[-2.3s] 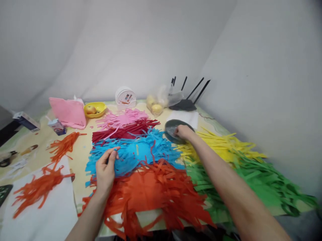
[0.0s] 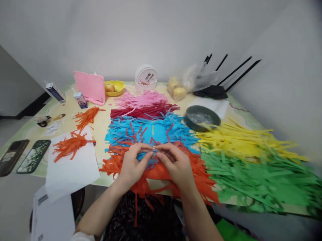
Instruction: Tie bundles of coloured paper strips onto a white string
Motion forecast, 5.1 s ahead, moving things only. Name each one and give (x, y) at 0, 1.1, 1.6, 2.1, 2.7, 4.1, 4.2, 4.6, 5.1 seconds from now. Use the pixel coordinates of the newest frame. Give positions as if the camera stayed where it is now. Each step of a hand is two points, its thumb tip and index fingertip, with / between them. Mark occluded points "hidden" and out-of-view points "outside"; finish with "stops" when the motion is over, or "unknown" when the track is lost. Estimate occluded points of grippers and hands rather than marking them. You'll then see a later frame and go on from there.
blue fringed paper bundle: (149, 158) (143, 160) (116, 164) (55, 162) (63, 161) stops
blue fringed paper bundle: hidden hidden hidden hidden (155, 130) (155, 133) (155, 133) (154, 121) (59, 74)
left hand: (152, 152)/(153, 152) (153, 156)/(154, 154) (107, 154)/(112, 153) (84, 150)/(85, 147) (149, 143)/(149, 143) (152, 138)/(151, 136) (151, 136)/(150, 135) (139, 120)/(140, 119) (30, 70)/(28, 77)
right hand: (157, 152)/(155, 152) (156, 153)/(156, 157) (153, 159)/(150, 156) (163, 144)/(162, 144) (165, 146)/(159, 142) (159, 135)/(159, 137) (159, 135)/(159, 136) (151, 137)/(148, 129) (162, 129)/(157, 128)

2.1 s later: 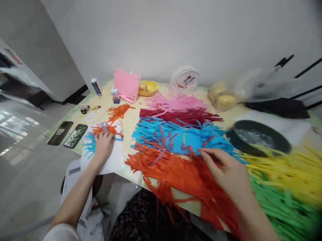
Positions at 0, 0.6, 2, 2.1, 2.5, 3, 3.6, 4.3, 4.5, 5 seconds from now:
blue fringed paper bundle: (93, 143) (106, 143) stops
blue fringed paper bundle: hidden (188, 136) (188, 139) (188, 138) (193, 125) (113, 67) (172, 148) (197, 157) (208, 162) (215, 176)
left hand: (113, 139)/(114, 136) (179, 148)/(178, 148) (184, 144)/(182, 141) (183, 141)/(182, 140) (174, 121)/(176, 121) (96, 62)/(94, 68) (160, 150)/(164, 150) (183, 148)/(176, 139) (189, 150)/(181, 147) (197, 170)/(198, 163)
right hand: (201, 153)/(198, 153) (197, 156)/(191, 150) (192, 143)/(192, 144) (193, 142)/(192, 143) (183, 142)/(179, 133) (200, 137)/(193, 134) (184, 155)/(174, 142) (221, 158)/(211, 154) (235, 169)/(213, 157) (251, 192)/(209, 188)

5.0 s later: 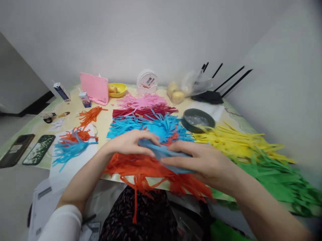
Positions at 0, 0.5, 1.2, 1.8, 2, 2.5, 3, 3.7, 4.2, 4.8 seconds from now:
blue fringed paper bundle: (164, 153) (158, 146) (157, 146) (158, 146) (159, 145) (161, 145) (160, 142) stops
left hand: (153, 153)/(155, 148) (151, 145)/(142, 145) (149, 144)/(138, 145) (148, 145)/(141, 149) (149, 142)/(144, 145) (144, 144)/(150, 145) (150, 145)/(145, 145) (151, 142)/(148, 141) (146, 141)/(151, 139) (147, 144)/(150, 139)
right hand: (182, 157)/(161, 163) (162, 145)/(166, 148) (162, 146)/(173, 145) (168, 145)/(173, 147) (171, 143)/(172, 144) (175, 148)/(171, 148) (175, 144)/(173, 150) (170, 144)/(170, 144) (171, 145)/(167, 142) (170, 145)/(165, 141)

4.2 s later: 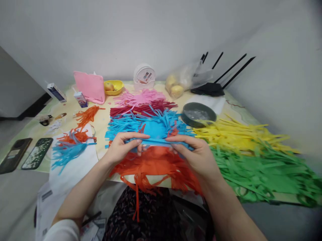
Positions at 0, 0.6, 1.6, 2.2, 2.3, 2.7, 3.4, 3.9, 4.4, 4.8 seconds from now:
blue fringed paper bundle: (157, 142) (156, 142) (153, 147) (147, 143) (151, 145) (148, 144) (132, 133) (136, 138) (135, 141) (135, 145)
left hand: (143, 141)/(149, 139) (145, 144)/(148, 138) (141, 148)/(145, 154) (139, 143)/(146, 143) (138, 143)/(145, 142) (137, 130)/(142, 129) (127, 116)/(129, 120) (137, 122)/(136, 123) (135, 129)/(136, 130) (136, 135)/(136, 136)
right hand: (170, 144)/(165, 140) (169, 144)/(164, 139) (171, 149)/(165, 153) (148, 145)/(146, 147) (144, 144)/(145, 148) (141, 131)/(138, 133) (190, 109)/(192, 107) (181, 107)/(180, 107) (140, 130)/(139, 129) (139, 134)/(138, 135)

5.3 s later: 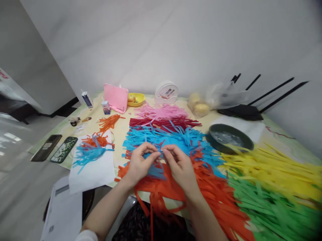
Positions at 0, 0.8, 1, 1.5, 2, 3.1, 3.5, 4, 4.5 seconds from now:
blue fringed paper bundle: (155, 167) (158, 169) (158, 171) (160, 173) (154, 163) (111, 123) stops
left hand: (161, 153)/(157, 154) (163, 156)/(159, 155) (166, 158)/(162, 156) (165, 157)/(162, 157) (157, 155)/(156, 151) (143, 119)/(144, 119) (166, 136)/(169, 130) (163, 139)/(161, 131) (168, 129)/(165, 124)
right hand: (164, 151)/(161, 154) (165, 154)/(164, 155) (164, 154)/(163, 158) (165, 152)/(166, 157) (165, 146)/(165, 151) (172, 125)/(169, 126) (179, 132)/(177, 128) (177, 127)/(172, 126) (175, 125)/(174, 126)

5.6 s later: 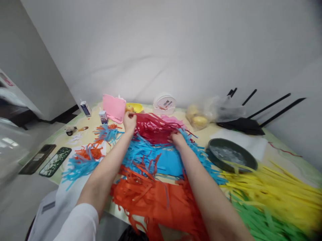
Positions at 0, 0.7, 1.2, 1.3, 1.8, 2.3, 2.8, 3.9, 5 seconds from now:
dark red fringed paper sheet: (151, 127) (126, 118) (159, 172) (165, 176) (175, 186) (183, 195) (169, 190) (177, 191) (175, 186)
left hand: (133, 116)/(135, 115) (118, 121)/(119, 120) (143, 173)/(153, 167) (144, 172)/(151, 173) (146, 176)/(162, 174) (166, 187)/(156, 182) (161, 195)/(163, 177) (163, 184)/(151, 183) (162, 184)/(155, 183)
right hand: (162, 131)/(163, 128) (160, 135)/(161, 124) (174, 179)/(159, 170) (180, 182)/(168, 175) (203, 191)/(188, 188) (201, 217)/(180, 177) (178, 189)/(182, 199) (194, 195)/(197, 202) (190, 190)/(189, 189)

